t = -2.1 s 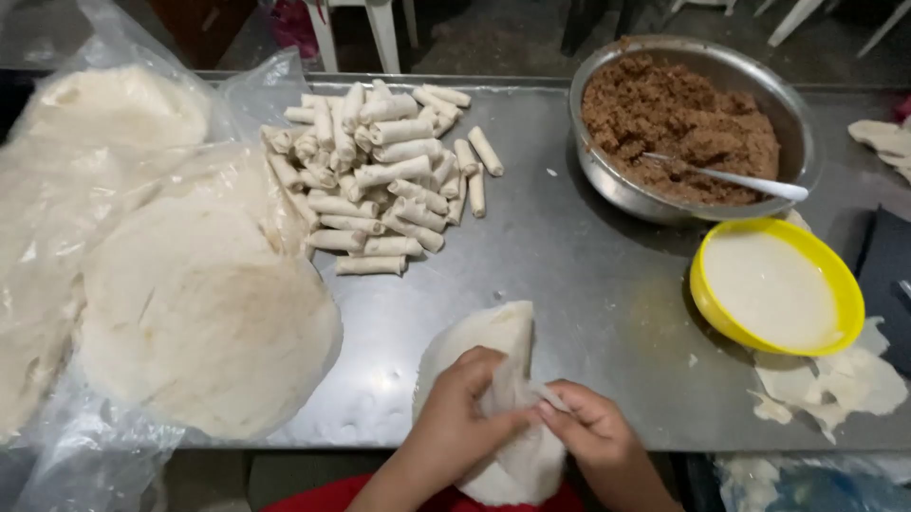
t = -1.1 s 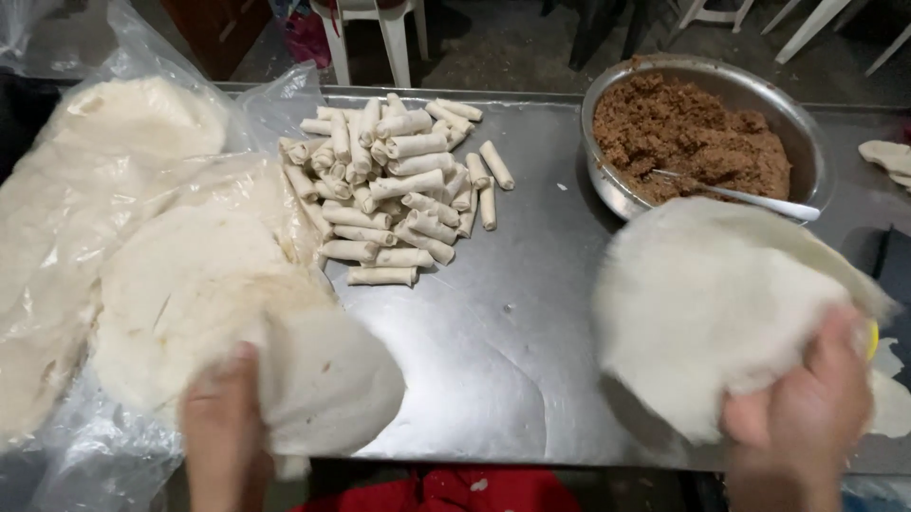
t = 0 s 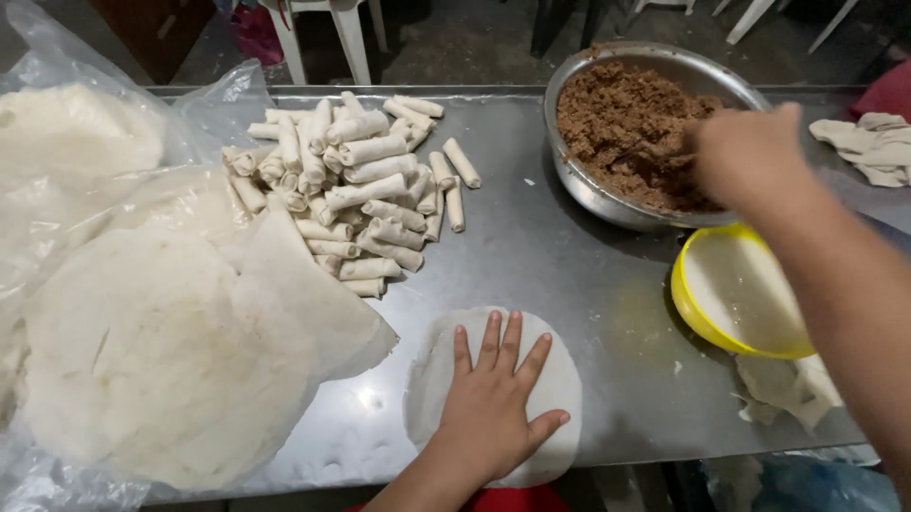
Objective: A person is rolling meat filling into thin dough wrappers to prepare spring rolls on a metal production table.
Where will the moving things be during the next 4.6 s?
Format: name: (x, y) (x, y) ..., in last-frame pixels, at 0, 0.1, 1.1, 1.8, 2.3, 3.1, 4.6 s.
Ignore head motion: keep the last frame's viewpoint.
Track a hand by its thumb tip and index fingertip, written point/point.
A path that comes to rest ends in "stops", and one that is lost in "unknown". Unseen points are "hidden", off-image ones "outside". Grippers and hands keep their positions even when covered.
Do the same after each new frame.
metal fork: (686, 156) (678, 177) (584, 419) (740, 201) stops
thin spring roll wrapper: (492, 395) (493, 395) (500, 394) (497, 390) (493, 381) (502, 376) (509, 407)
left hand: (571, 413)/(547, 336) (571, 413)/(549, 336) (491, 464)/(423, 333) (494, 467)/(496, 462) (499, 434)/(500, 425) (510, 452)/(510, 437) (514, 507)/(535, 450)
right hand: (722, 161)/(709, 167) (694, 172)/(680, 186) (662, 422)/(615, 416) (613, 324)/(612, 335) (531, 416)/(528, 428) (533, 454)/(502, 423) (538, 369)/(524, 328)

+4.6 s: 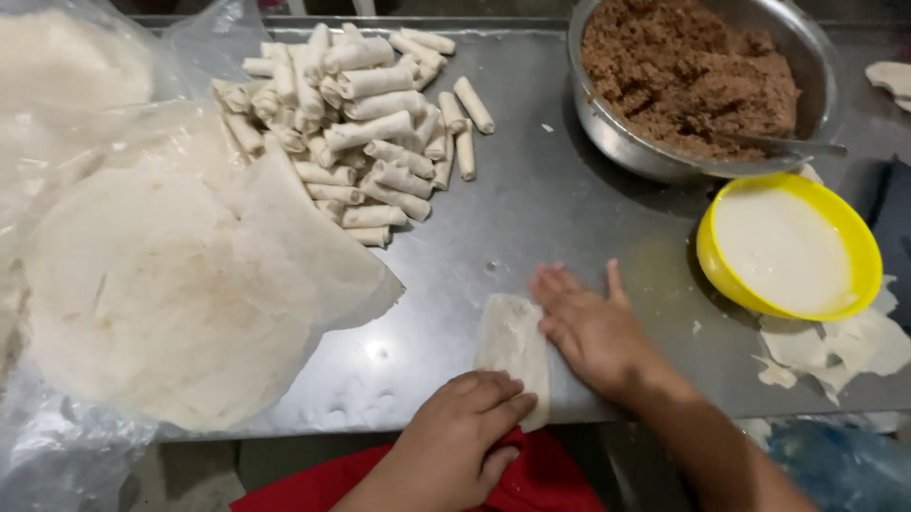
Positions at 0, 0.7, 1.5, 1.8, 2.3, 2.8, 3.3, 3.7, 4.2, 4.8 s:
thin spring roll wrapper: (512, 358) (512, 352) (517, 332) (514, 319) (520, 299) (518, 298) (517, 297) (515, 323) hidden hidden
thin spring roll wrapper: (313, 245) (313, 245) (313, 245) (313, 245) (313, 245) (313, 245) (313, 245) (313, 245) (327, 260) (494, 416)
left hand: (514, 452)/(538, 399) (486, 386)/(491, 366) (506, 353)/(503, 353) (490, 318)/(501, 318) (488, 302)/(495, 271) (566, 380)/(549, 303) (507, 307)/(522, 256) (494, 330)/(517, 311) (299, 142)/(281, 153) (490, 404)/(483, 387)
right hand: (544, 321)/(531, 280) (549, 415)/(529, 384) (530, 351)/(519, 336) (544, 329)/(533, 320) (566, 309)/(545, 257) (603, 321)/(616, 270) (565, 327)/(570, 283) (540, 354)/(541, 320) (545, 340)/(543, 307) (541, 398)/(531, 370)

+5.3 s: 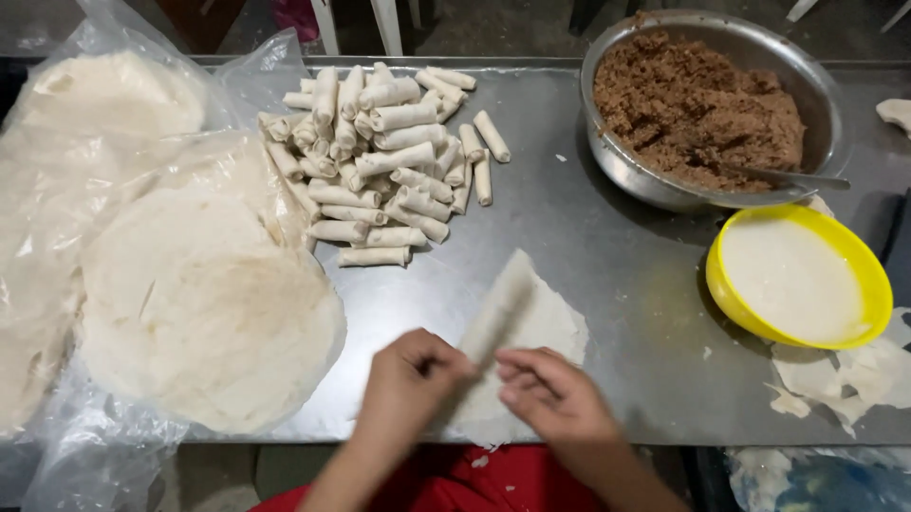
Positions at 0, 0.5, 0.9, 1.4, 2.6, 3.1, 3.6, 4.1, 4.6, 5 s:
thin spring roll wrapper: (510, 341) (512, 350) (514, 360) (525, 366) (472, 370) (424, 351) (515, 364) (625, 304) (492, 404) (545, 339)
thin spring roll wrapper: hidden hidden hidden hidden hidden hidden hidden (445, 327) (241, 287) (241, 287)
left hand: (473, 370)/(465, 368) (477, 372)/(484, 366) (459, 345)/(453, 338) (486, 379)/(485, 351) (365, 333)/(360, 309) (345, 301)/(386, 290) (501, 400)/(486, 347) (348, 316)/(353, 344) (472, 378)/(482, 354) (538, 349)/(526, 376)
right hand: (503, 393)/(493, 358) (505, 368)/(493, 357) (509, 368)/(538, 374) (495, 400)/(502, 383) (676, 307)/(672, 318) (601, 325)/(583, 299) (496, 340)/(498, 321) (731, 255)/(699, 267) (509, 381)/(504, 371) (521, 468)/(530, 392)

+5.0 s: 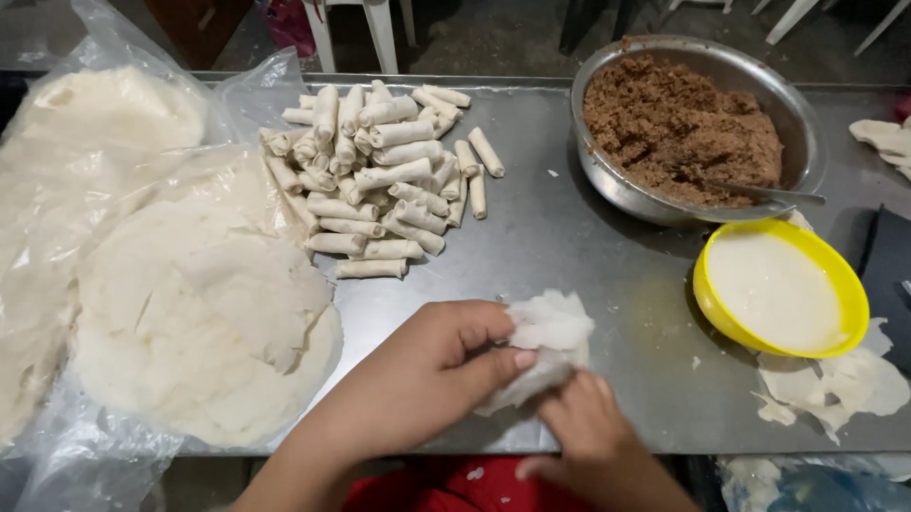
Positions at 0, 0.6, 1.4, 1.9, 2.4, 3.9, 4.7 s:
metal fork: (760, 192) (760, 192) (760, 192) (737, 167) (757, 192) (612, 306) (752, 198)
thin spring roll wrapper: (538, 348) (516, 346) (509, 353) (509, 346) (511, 345) (513, 352) (532, 313)
left hand: (533, 357)/(521, 383) (507, 334)/(495, 341) (539, 454)/(526, 410) (536, 431)/(542, 405) (540, 435)/(537, 415) (524, 439)/(533, 423) (506, 327)/(526, 317)
right hand: (515, 476)/(524, 401) (602, 422)/(578, 427) (559, 436)/(544, 409) (781, 173)/(765, 159) (772, 193)/(754, 188) (681, 351)/(653, 339) (510, 353)/(503, 349)

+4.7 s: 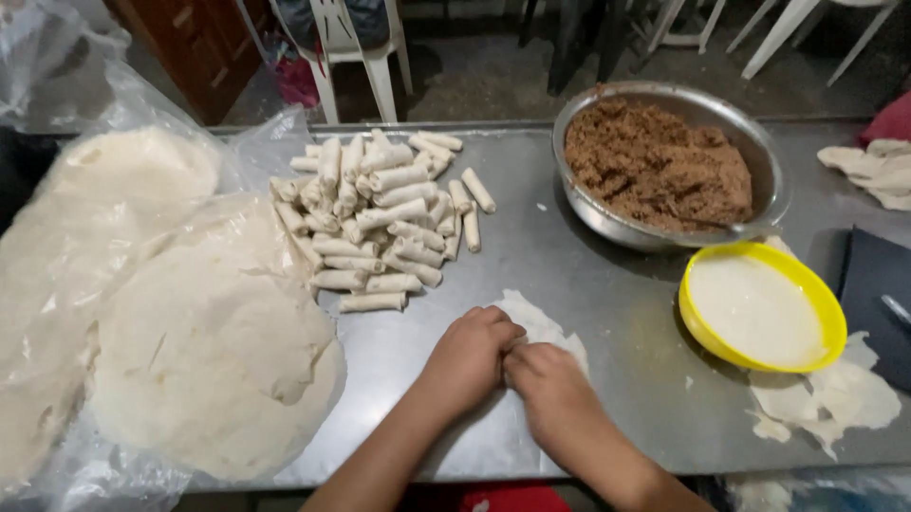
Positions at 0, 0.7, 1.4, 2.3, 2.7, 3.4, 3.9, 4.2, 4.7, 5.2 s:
thin spring roll wrapper: (530, 341) (514, 346) (522, 351) (502, 414) (506, 411) (513, 406) (513, 392) (513, 386) (533, 372) hidden
left hand: (506, 356)/(524, 345) (494, 397)/(488, 383) (521, 428)/(541, 373) (533, 490)/(526, 445) (527, 497)/(527, 447) (501, 438)/(509, 429) (497, 432)/(507, 412) (494, 384)/(492, 381) (522, 397)/(526, 354) (581, 385)/(547, 312)
right hand: (510, 381)/(504, 378) (530, 402)/(519, 377) (557, 421)/(540, 356) (508, 376)/(489, 340) (536, 375)/(520, 341) (514, 461)/(521, 424) (523, 408)/(514, 407) (530, 384)/(526, 382) (564, 383)/(539, 327) (595, 380)/(576, 342)

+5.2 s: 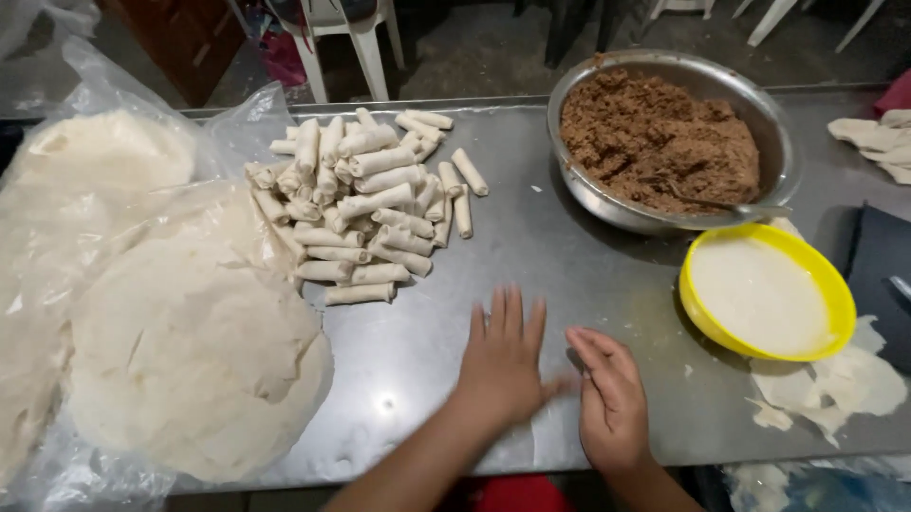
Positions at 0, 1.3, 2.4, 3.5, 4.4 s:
metal fork: (733, 208) hidden hidden (706, 212) (588, 407)
thin spring roll wrapper: (225, 334) (225, 334) (471, 376) (532, 382) (537, 382)
left hand: (577, 375)/(542, 301) (313, 264)/(326, 238) (449, 342)/(450, 281) (549, 440)/(483, 326) (540, 444)/(463, 322)
right hand: (591, 372)/(571, 334) (539, 385)/(546, 325) (596, 340)/(593, 346) (737, 217)/(719, 219) (628, 422)/(592, 411)

